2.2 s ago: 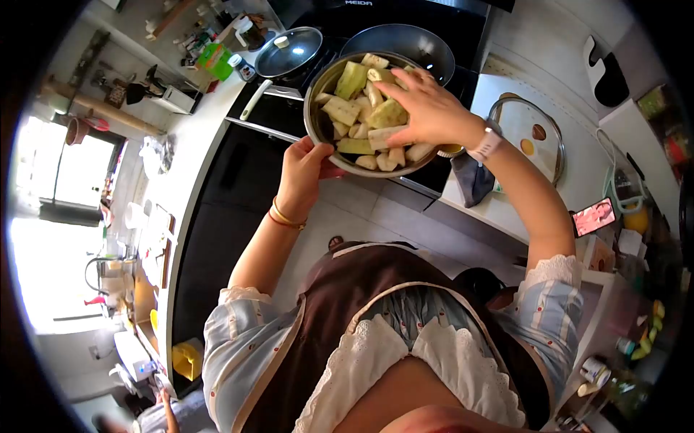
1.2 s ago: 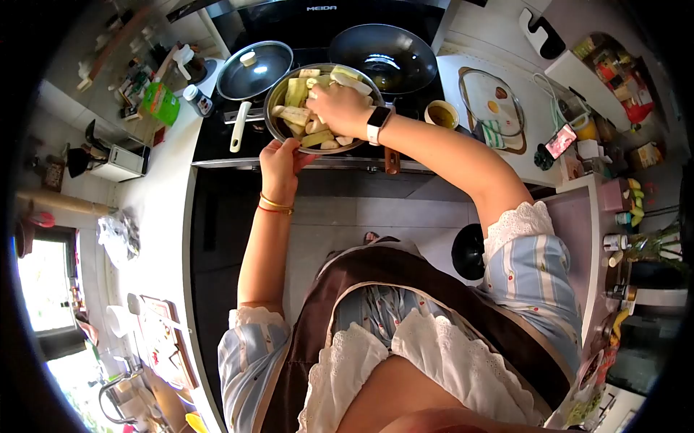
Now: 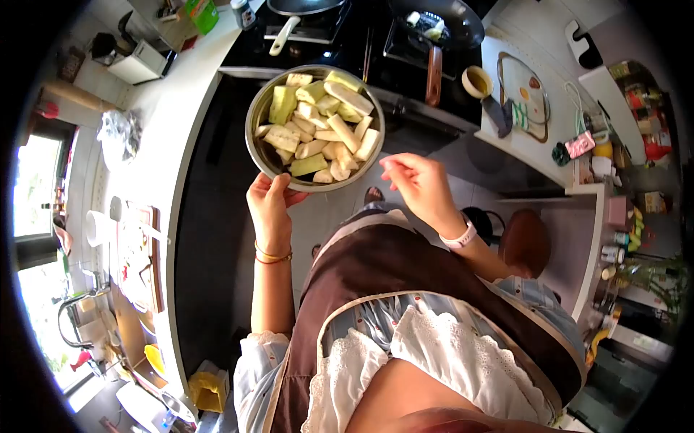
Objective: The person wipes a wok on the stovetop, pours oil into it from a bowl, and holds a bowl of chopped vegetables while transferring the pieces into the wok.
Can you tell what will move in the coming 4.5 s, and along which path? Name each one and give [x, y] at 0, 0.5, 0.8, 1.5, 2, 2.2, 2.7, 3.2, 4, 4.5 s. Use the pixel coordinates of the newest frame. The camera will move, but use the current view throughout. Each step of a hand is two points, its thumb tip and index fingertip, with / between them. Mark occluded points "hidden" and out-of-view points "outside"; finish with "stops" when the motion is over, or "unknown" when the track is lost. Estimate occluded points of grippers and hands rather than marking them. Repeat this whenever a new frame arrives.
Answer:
steel bowl of chopped eggplant: [314, 128] [276, 228] [274, 218] [279, 197] [278, 199] [277, 189] [296, 162] [309, 87] [348, 32] [321, 53]
handful of eggplant pieces: hidden hidden hidden hidden hidden hidden [313, 127] [320, 77] outside [426, 12]
left hand: [285, 173]/[291, 171] [262, 267]/[266, 263] [261, 267]/[264, 262] [269, 252]/[271, 245] [266, 248]/[269, 240] [265, 236]/[269, 228] [272, 201]/[279, 197] [281, 119]/[285, 117] [312, 53]/[319, 52] [285, 76]/[292, 77]
right hand: [389, 167]/[385, 166] [376, 190]/[368, 196] [390, 140]/[385, 143] [407, 110]/[404, 106] [402, 105]/[392, 110] [330, 137]/[333, 118] [316, 151]/[306, 110] [322, 89]/[312, 60] outside outside

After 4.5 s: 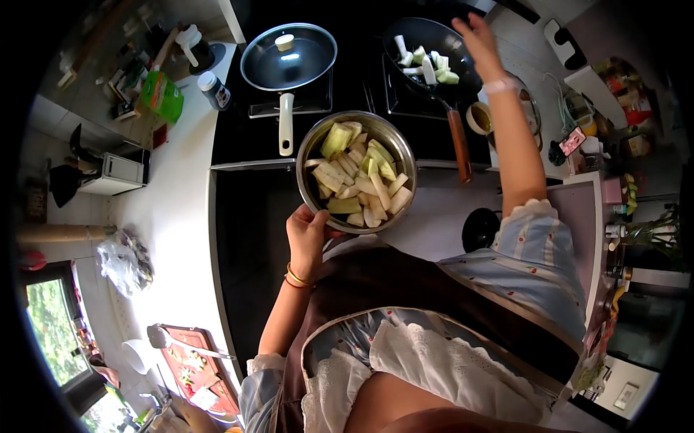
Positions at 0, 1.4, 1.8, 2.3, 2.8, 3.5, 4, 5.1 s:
steel bowl of chopped eggplant: [356, 172] [365, 189] [373, 172] [373, 154] [359, 152] [357, 151] [358, 149] [372, 153]
handful of eggplant pieces: hidden [337, 188] [351, 159] [372, 128] [438, 72] [425, 85] hidden hidden
handful of eggplant pieces: hidden hidden hidden hidden hidden [381, 165] [400, 147] hidden
left hand: [326, 211]/[332, 209] [333, 220]/[338, 222] [344, 199]/[345, 204] [338, 180]/[344, 178] [325, 183]/[332, 177] [327, 189]/[331, 185] [335, 184]/[340, 181] [344, 186]/[349, 182]
right hand: [453, 21]/[469, 14] [338, 205]/[330, 173] [346, 176]/[345, 150] [369, 126]/[367, 112] [436, 53]/[435, 51] [375, 170]/[388, 156] [403, 134]/[407, 128] [369, 171]/[363, 159]

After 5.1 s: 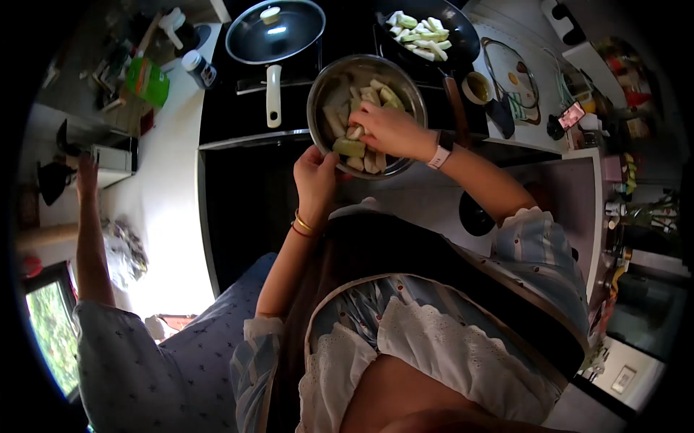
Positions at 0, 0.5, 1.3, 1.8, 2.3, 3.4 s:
steel bowl of chopped eggplant: [367, 117] [355, 115] [352, 113] [377, 126] [357, 122] [178, 135]
handful of eggplant pieces: [358, 128] [384, 83] hidden hidden hidden hidden
handful of eggplant pieces: hidden hidden hidden [344, 109] [438, 22] hidden
left hand: [337, 153]/[343, 148] [328, 151]/[332, 150] [313, 152]/[318, 151] [338, 159]/[343, 157] [316, 160]/[321, 157] [189, 154]/[188, 148]
right hand: [364, 137]/[357, 125] [391, 76]/[389, 69] [422, 89]/[415, 78] [342, 112]/[344, 101] [459, 14]/[478, 14] [504, 173]/[512, 168]

